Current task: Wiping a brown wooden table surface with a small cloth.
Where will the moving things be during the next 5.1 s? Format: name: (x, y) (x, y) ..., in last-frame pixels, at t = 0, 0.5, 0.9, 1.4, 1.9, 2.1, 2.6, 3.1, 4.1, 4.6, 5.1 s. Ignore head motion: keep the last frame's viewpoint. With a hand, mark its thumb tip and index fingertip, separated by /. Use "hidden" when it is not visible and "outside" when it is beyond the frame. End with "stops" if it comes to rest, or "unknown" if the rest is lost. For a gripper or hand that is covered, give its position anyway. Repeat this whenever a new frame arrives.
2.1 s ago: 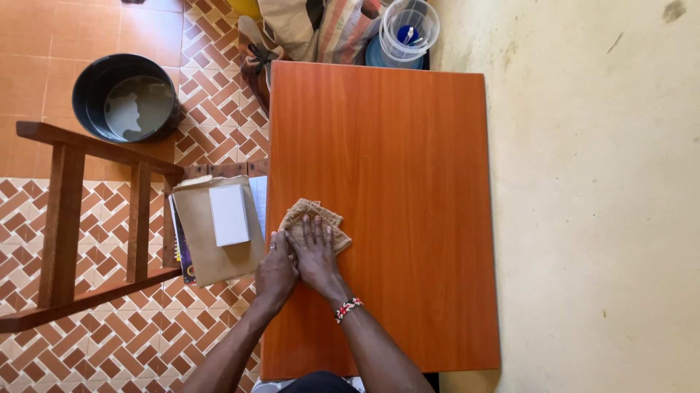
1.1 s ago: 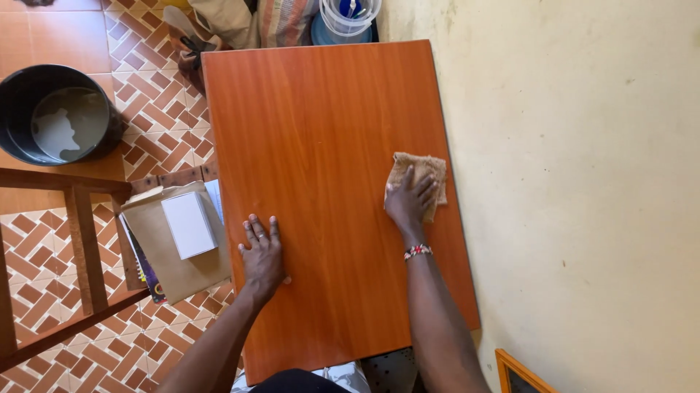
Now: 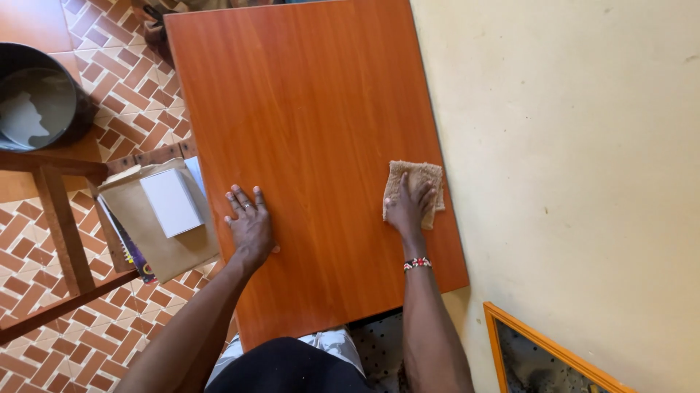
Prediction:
small tan cloth: (413, 193) (331, 255) (401, 224) (378, 185) (311, 272) (336, 223) (392, 270) (334, 207) (329, 221) (427, 202) (325, 224)
left hand: (278, 249)/(254, 187) (268, 234)/(250, 188) (273, 243)/(249, 185) (275, 242)/(254, 184) (272, 239)/(250, 183) (275, 243)/(250, 185) (279, 243)/(256, 184) (272, 244)/(250, 183) (271, 245)/(251, 205) (271, 245)/(250, 203) (269, 244)/(250, 191)
right hand: (386, 199)/(408, 172) (321, 287)/(315, 251) (379, 242)/(394, 208) (356, 201)/(365, 169) (291, 306)/(293, 266) (315, 249)/(321, 214) (366, 278)/(384, 258) (307, 247)/(328, 201) (295, 253)/(319, 214) (409, 215)/(432, 194) (303, 243)/(319, 211)

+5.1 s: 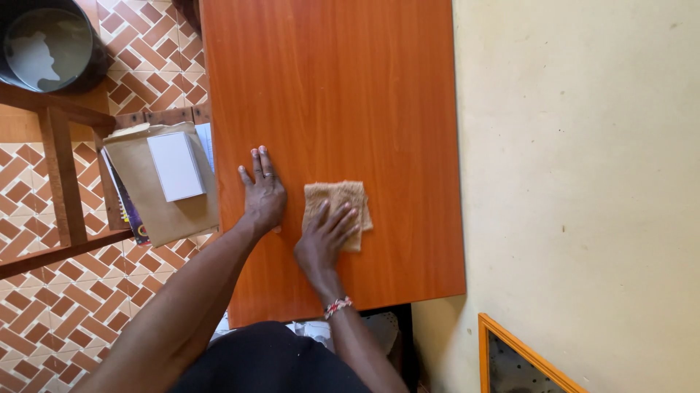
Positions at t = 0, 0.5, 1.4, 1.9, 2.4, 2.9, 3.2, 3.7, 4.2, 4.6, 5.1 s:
small tan cloth: (336, 215) (439, 200) (415, 190) (335, 267) (406, 197) (326, 239) (384, 186) (351, 230) (400, 156) (386, 234) (366, 172)
left hand: (277, 228)/(265, 172) (280, 227)/(266, 159) (280, 225)/(264, 160) (269, 193)/(261, 164) (273, 222)/(263, 177) (278, 186)/(271, 154) (285, 215)/(272, 159) (277, 188)/(270, 153) (289, 218)/(273, 151) stops
right hand: (311, 232)/(332, 202) (409, 200)/(450, 195) (399, 202)/(421, 188) (311, 278)/(337, 258) (373, 211)/(405, 191) (299, 267)/(315, 232) (357, 204)/(380, 177) (324, 259)/(345, 226) (376, 171)/(400, 148) (348, 261)/(382, 234) (349, 192)/(367, 166)

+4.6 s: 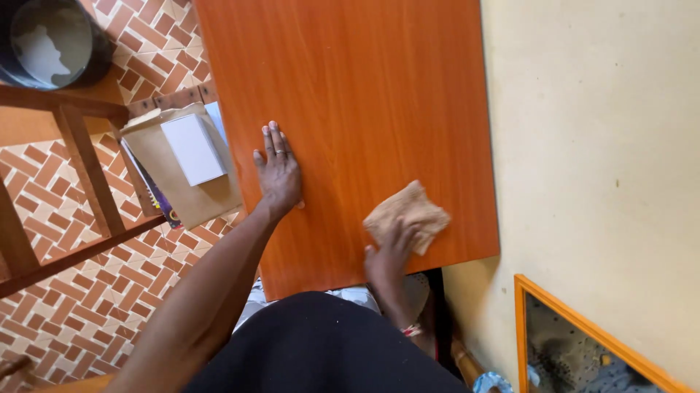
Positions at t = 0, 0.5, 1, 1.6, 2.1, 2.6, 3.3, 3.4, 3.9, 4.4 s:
small tan cloth: (407, 217) (384, 151) (402, 213) (398, 159) (372, 233) (425, 149) (360, 201) (374, 172) (449, 184) (362, 204)
left hand: (302, 207)/(277, 134) (303, 207)/(281, 136) (300, 210)/(277, 139) (294, 193)/(278, 151) (295, 206)/(280, 153) (295, 207)/(279, 154) (294, 197)/(279, 152) (298, 217)/(279, 154) (299, 225)/(278, 151) (298, 225)/(276, 153)
right hand: (368, 246)/(403, 217) (366, 174)/(384, 145) (382, 246)/(399, 217) (372, 179)/(392, 146) (353, 249)/(368, 222) (399, 169)/(421, 143) (332, 224)/(347, 192) (345, 195)/(364, 163) (418, 200)/(445, 178) (332, 216)/(353, 182)

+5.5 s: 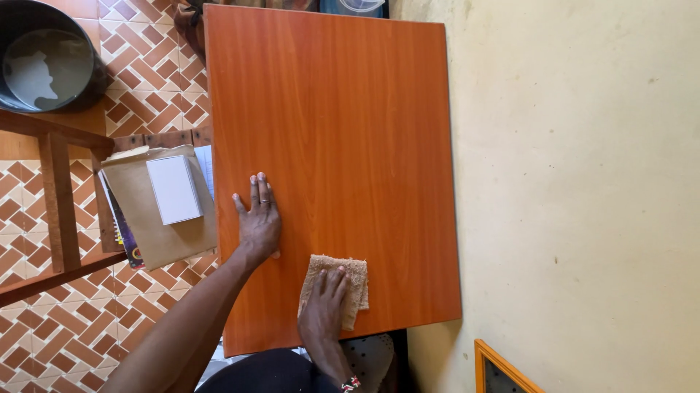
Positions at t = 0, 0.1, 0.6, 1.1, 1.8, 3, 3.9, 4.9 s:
small tan cloth: (334, 290) (334, 284) (332, 261) (387, 202) (401, 219) (410, 104) (423, 113) (389, 59)
left hand: (276, 256)/(265, 186) (277, 255)/(265, 185) (297, 225)/(271, 188) (310, 183)/(268, 179) stops
right hand: (304, 302)/(327, 271) (307, 294)/(328, 264) (317, 272)/(323, 247) (376, 200)/(395, 181) (387, 208)/(417, 204) (383, 120)/(406, 104) (412, 107)/(434, 94) (372, 59)/(391, 37)

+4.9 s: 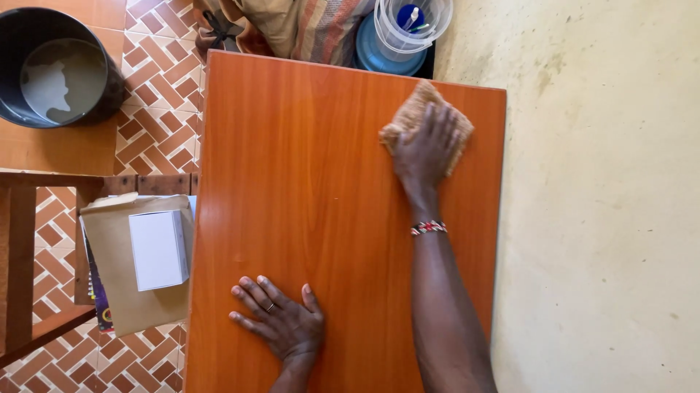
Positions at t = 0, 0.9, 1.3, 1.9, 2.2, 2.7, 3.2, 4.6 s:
small tan cloth: (427, 129) (319, 123) (360, 154) (250, 165) (235, 113) (346, 108) (382, 318) (353, 210)
right hand: (404, 127)/(434, 101) (293, 130)/(317, 99) (341, 159)/(360, 130) (215, 185)/(238, 147) (207, 127)/(219, 89) (289, 115)/(303, 83) (363, 320)/(388, 297) (335, 220)/(350, 189)

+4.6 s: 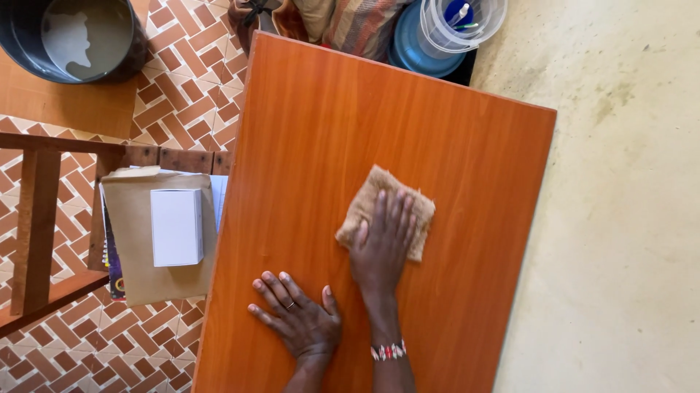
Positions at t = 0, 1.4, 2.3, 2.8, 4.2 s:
small tan cloth: (386, 214) outside outside outside (267, 354)
left hand: (325, 285)/(279, 273) (316, 293)/(264, 274) outside/(250, 358) outside outside/(268, 337)
right hand: (366, 222)/(386, 192) outside/(364, 378) outside outside/(325, 387) outside/(392, 364)

